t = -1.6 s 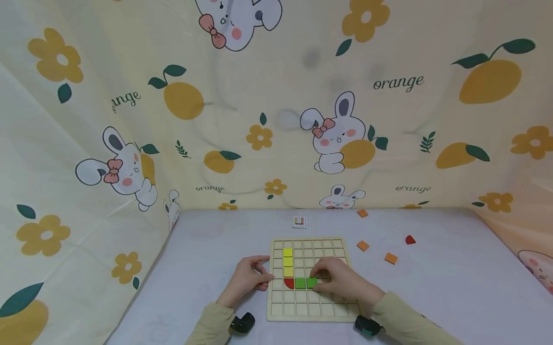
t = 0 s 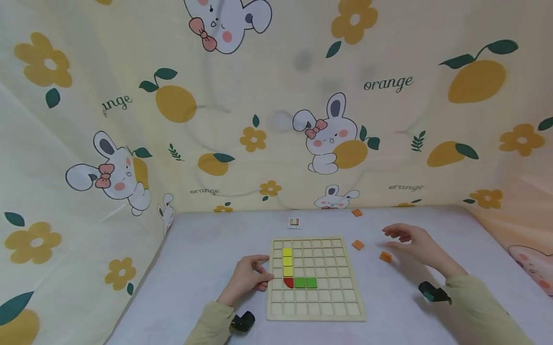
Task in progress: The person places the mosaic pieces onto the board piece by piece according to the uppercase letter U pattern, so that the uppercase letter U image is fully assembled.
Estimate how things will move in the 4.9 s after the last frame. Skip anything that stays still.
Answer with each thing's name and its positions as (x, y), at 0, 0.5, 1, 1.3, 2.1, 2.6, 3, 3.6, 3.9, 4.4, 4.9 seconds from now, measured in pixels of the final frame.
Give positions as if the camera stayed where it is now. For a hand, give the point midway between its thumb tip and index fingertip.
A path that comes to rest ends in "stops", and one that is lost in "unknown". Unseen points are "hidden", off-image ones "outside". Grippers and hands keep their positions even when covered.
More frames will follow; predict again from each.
red quarter-circle tile: (404, 238) (404, 238) (404, 237) (403, 238) (403, 238) (404, 240) (404, 240) (391, 236) (374, 242) (351, 253) (332, 263)
left hand: (277, 267) (278, 266) (279, 263) (280, 260) (281, 256) unknown
right hand: (390, 238) (406, 238) (406, 239) (407, 239) (408, 239) (409, 243) (408, 241) (394, 236) (378, 238) (355, 249) (337, 260)

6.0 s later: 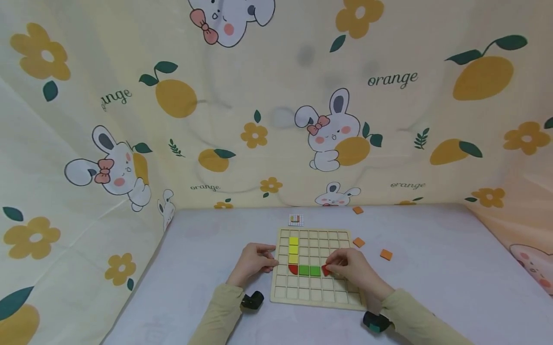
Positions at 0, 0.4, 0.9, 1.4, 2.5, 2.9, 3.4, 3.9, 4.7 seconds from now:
orange square tile: (386, 254) (386, 254) (386, 254) (386, 254) (386, 254) (385, 254) (367, 246) (338, 256) (326, 261)
right hand: (331, 265) (332, 268) (331, 269) (334, 267) (390, 251) (389, 255) (373, 246) (342, 257) (331, 260)

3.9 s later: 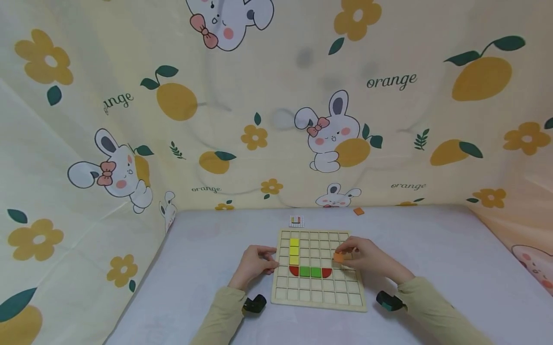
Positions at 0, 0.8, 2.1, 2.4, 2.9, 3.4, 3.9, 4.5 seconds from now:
orange square tile: (339, 257) (327, 262) stops
orange square tile: (359, 243) (359, 243) (359, 243) (359, 243) (359, 243) (359, 244) (341, 246) (328, 252)
right hand: (343, 258) (332, 261) (357, 242) (366, 243) (366, 242) (366, 243) (348, 245) (335, 251)

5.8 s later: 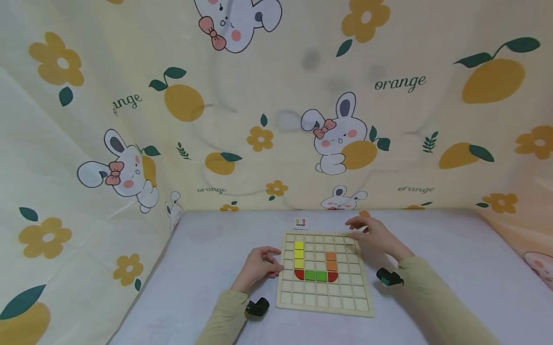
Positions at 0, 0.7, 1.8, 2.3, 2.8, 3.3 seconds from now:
orange square tile: (365, 214) (364, 214) (374, 228) (375, 235) (351, 239) hidden
right hand: (352, 229) (365, 213) (376, 225) (376, 234) (352, 237) unknown

